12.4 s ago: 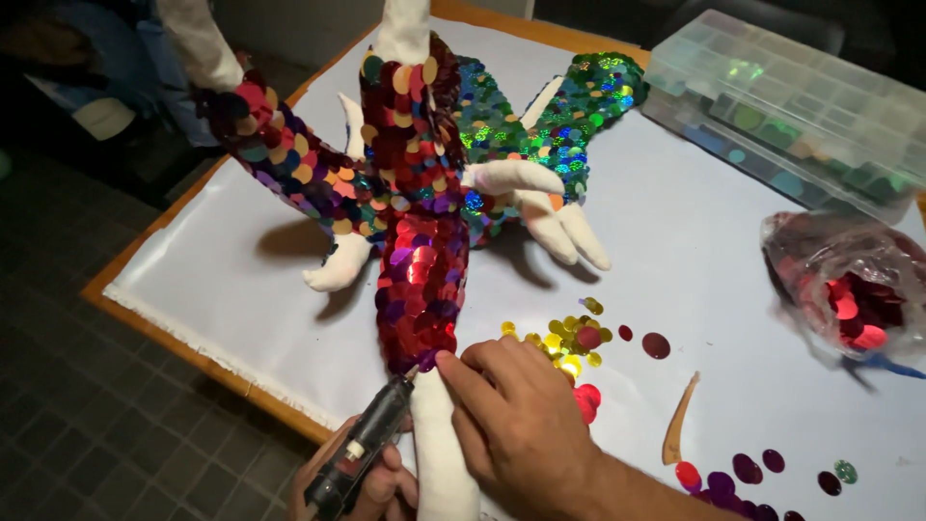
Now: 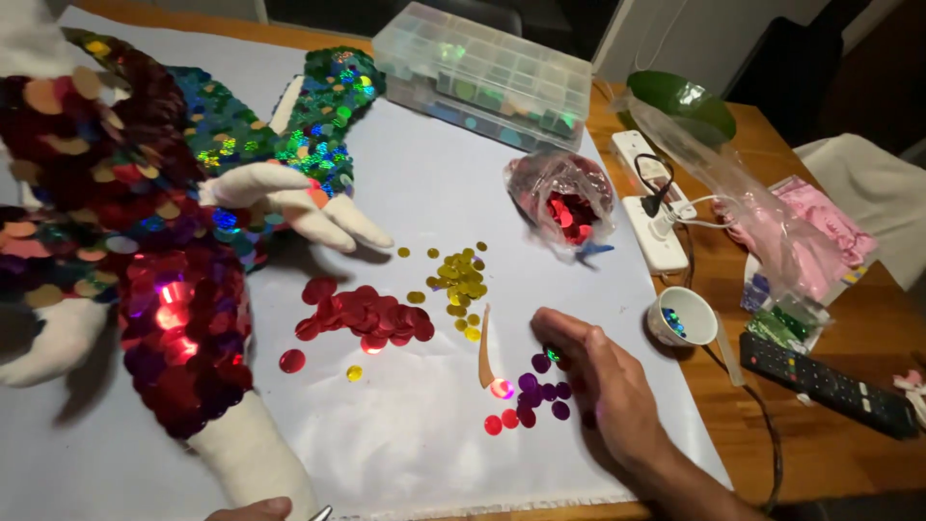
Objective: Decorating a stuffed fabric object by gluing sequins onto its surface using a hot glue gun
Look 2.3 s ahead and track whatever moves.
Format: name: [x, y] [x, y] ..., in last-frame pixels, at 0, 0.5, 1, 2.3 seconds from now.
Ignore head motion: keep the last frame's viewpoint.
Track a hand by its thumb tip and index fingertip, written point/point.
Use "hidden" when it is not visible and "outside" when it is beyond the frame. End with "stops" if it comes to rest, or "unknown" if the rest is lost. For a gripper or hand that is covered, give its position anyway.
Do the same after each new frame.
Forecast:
curved wooden stick: [485, 349] [465, 350] [472, 342] [497, 313]
bunch of purple and red sequins: [532, 394] [467, 421] [464, 429] [464, 429]
right hand: [596, 331]/[545, 314] [491, 361]/[438, 362] [490, 336]/[488, 334] [511, 323]/[506, 311]

